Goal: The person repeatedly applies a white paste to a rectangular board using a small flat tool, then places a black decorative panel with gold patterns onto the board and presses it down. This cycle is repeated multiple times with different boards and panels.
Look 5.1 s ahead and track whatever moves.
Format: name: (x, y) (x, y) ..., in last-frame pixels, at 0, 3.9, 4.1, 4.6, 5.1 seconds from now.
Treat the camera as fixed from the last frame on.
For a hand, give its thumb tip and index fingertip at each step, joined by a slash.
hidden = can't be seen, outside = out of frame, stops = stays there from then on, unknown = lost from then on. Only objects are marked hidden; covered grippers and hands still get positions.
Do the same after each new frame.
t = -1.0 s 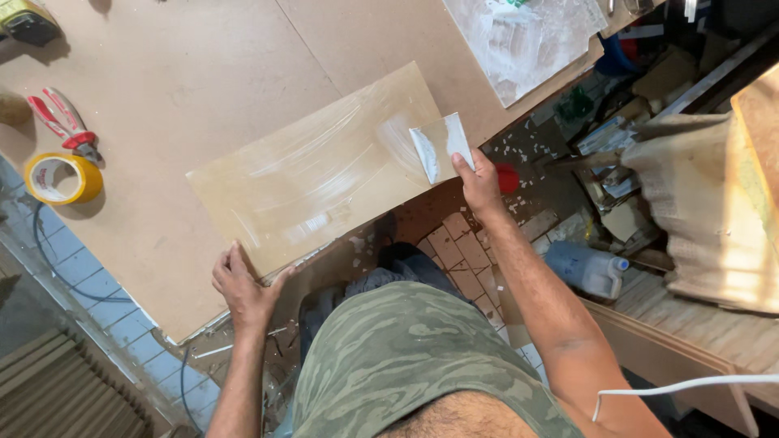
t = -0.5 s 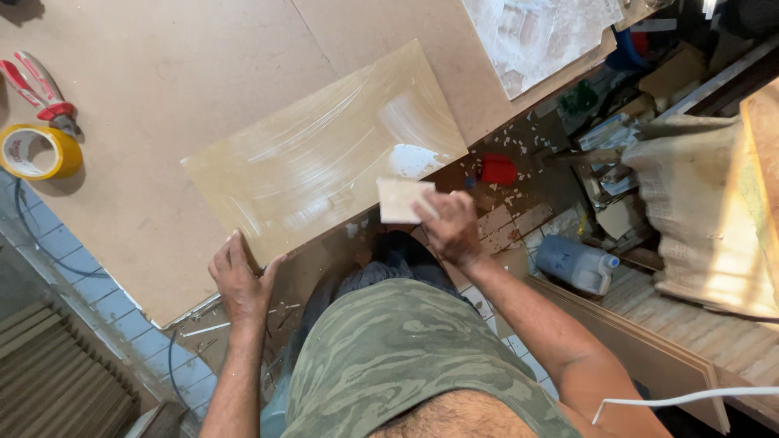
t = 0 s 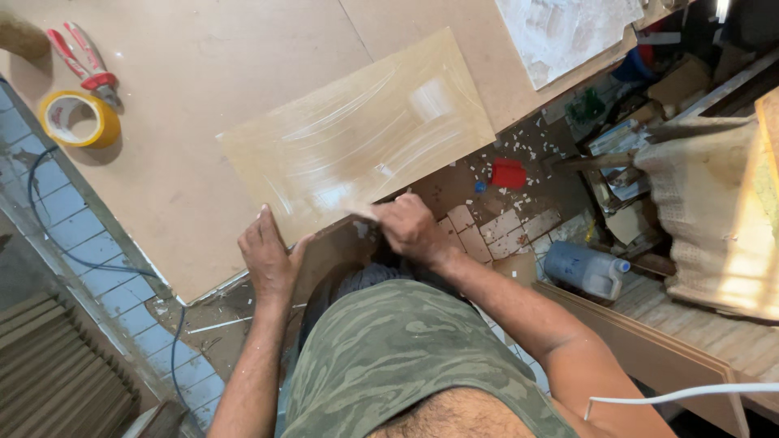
tan rectangular board: (359, 136) (314, 150) stops
small flat glue spreader card: (363, 211) (595, 32) stops
black fabric panel with gold patterns: hidden outside (711, 49) (606, 203) (673, 223)
left hand: (312, 239)/(264, 207) (551, 31)/(540, 29) (673, 91)/(687, 22) (604, 222)/(590, 200) (548, 223)/(547, 200)
right hand: (384, 215)/(377, 209) outside (760, 104)/outside (683, 223)/(675, 192) outside

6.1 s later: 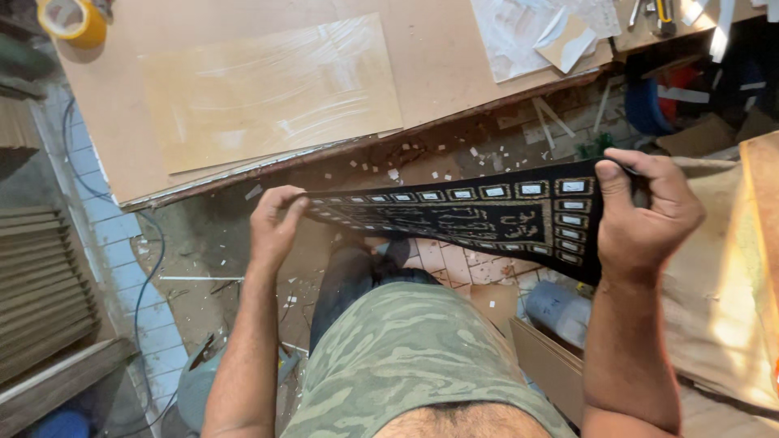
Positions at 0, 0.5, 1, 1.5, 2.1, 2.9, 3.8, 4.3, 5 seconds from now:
black fabric panel with gold patterns: (469, 221) (333, 217) (294, 156) (350, 160) (366, 168) (270, 109) (264, 95) (260, 97) (269, 113)
left hand: (303, 201)/(301, 195) (235, 205)/(218, 190) (242, 179)/(226, 153) (346, 171)/(337, 159) (250, 221)/(253, 211) (136, 72)/(133, 68) (122, 64)/(123, 72) (119, 60)/(121, 70) (135, 78)/(135, 89)
right hand: (599, 161)/(609, 157) (405, 162)/(414, 134) (333, 132)/(324, 121) (346, 170)/(337, 134) (412, 95)/(402, 81) (376, 22)/(381, 22) outside/(387, 9) (380, 4)/(382, 17) (384, 27)/(387, 28)

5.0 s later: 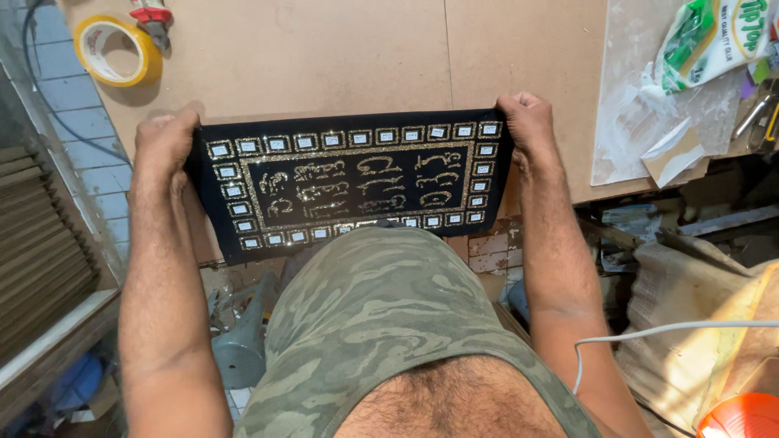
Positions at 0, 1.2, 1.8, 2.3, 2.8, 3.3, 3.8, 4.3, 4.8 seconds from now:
black fabric panel with gold patterns: (355, 185) (366, 160) (367, 154) (389, 151) (380, 153) (362, 148) (355, 142) stops
left hand: (193, 115)/(193, 127) (180, 145)/(177, 143) (165, 128)/(178, 119) (191, 116)/(220, 116) (149, 116)/(202, 100) (148, 122)/(186, 112) (286, 162)/(241, 118) (346, 154)/(313, 109) (286, 154)/(236, 105)
right hand: (500, 104)/(505, 108) (529, 142)/(530, 145) (548, 128)/(528, 127) (553, 115)/(530, 117) (570, 107)/(535, 103) (559, 109)/(529, 108) (448, 163)/(479, 124) (383, 171)/(416, 112) (442, 148)/(493, 97)

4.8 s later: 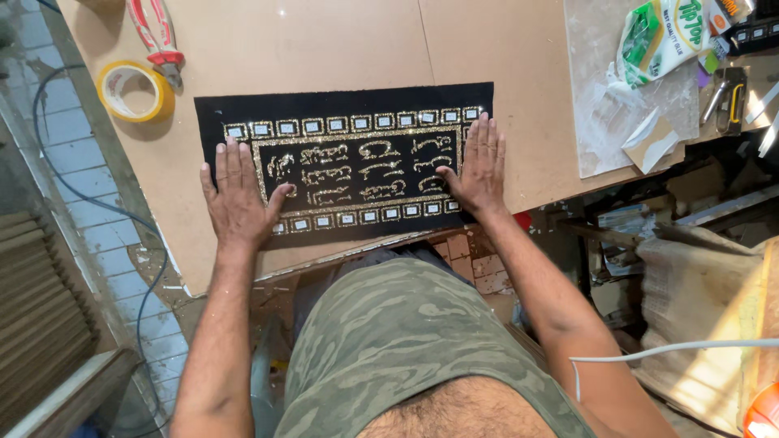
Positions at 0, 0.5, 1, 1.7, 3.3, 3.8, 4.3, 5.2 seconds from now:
black fabric panel with gold patterns: (353, 167) (355, 166) (360, 160) (458, 237) outside outside hidden hidden
tan rectangular board: hidden hidden hidden hidden outside outside outside (536, 220)
left hand: (289, 185)/(240, 144) (286, 156)/(245, 110) (277, 186)/(228, 153) (361, 243)/(323, 207) (694, 226)/(666, 218) unknown
right hand: (437, 165)/(479, 115) (421, 146)/(455, 86) (443, 180)/(478, 131) (546, 251)/(530, 238) outside outside outside (720, 212)/(690, 214)

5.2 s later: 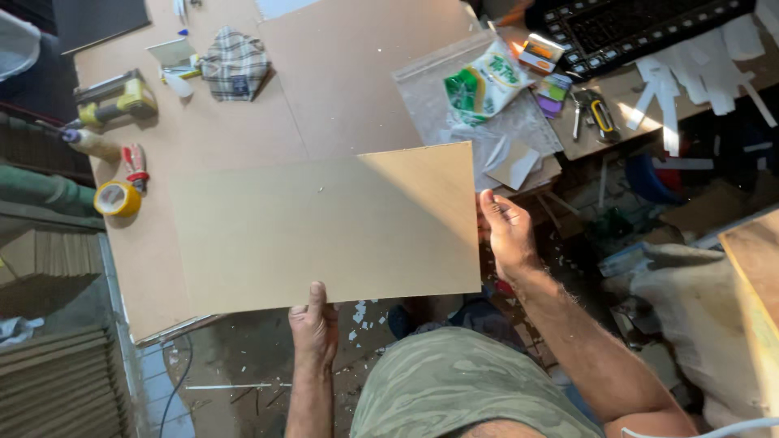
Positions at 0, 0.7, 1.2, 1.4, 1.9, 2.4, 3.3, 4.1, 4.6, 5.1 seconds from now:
small flat glue spreader card: (512, 162) (513, 167) (461, 130) (447, 133) (448, 172) (335, 248) (242, 334) (345, 283) (289, 336) (256, 306)
tan rectangular board: (329, 229) (307, 228) (310, 227) (310, 230) (311, 221) (312, 230) (312, 234) (250, 217) stops
left hand: (313, 285)/(316, 279) (305, 260)/(317, 274) (312, 262)/(330, 283) (312, 266)/(329, 288) (267, 257)/(266, 261) (238, 267)/(231, 234) (244, 271)/(234, 238) (246, 295)/(238, 305) (243, 282)/(235, 248) (240, 281)/(233, 247)
right hand: (488, 194)/(474, 204) (506, 167)/(533, 162) (471, 135)/(468, 122) (456, 142)/(455, 127) (446, 172)/(450, 171) (331, 259)/(328, 244) (249, 343)/(241, 333) (333, 294)/(338, 289) (296, 344)/(284, 334) (256, 313)/(252, 310)

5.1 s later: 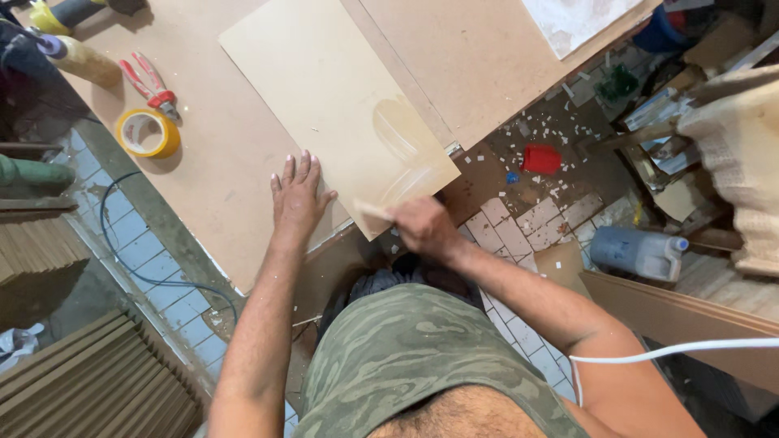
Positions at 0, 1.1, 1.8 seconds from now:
small flat glue spreader card: (374, 213) (511, 134) (504, 68)
tan rectangular board: (338, 109) (389, 125) (393, 130)
left hand: (336, 193)/(317, 155) (354, 192)/(335, 177) (331, 209)/(301, 197)
right hand: (395, 215)/(388, 213) (521, 140)/(513, 137) (518, 78)/(522, 78)

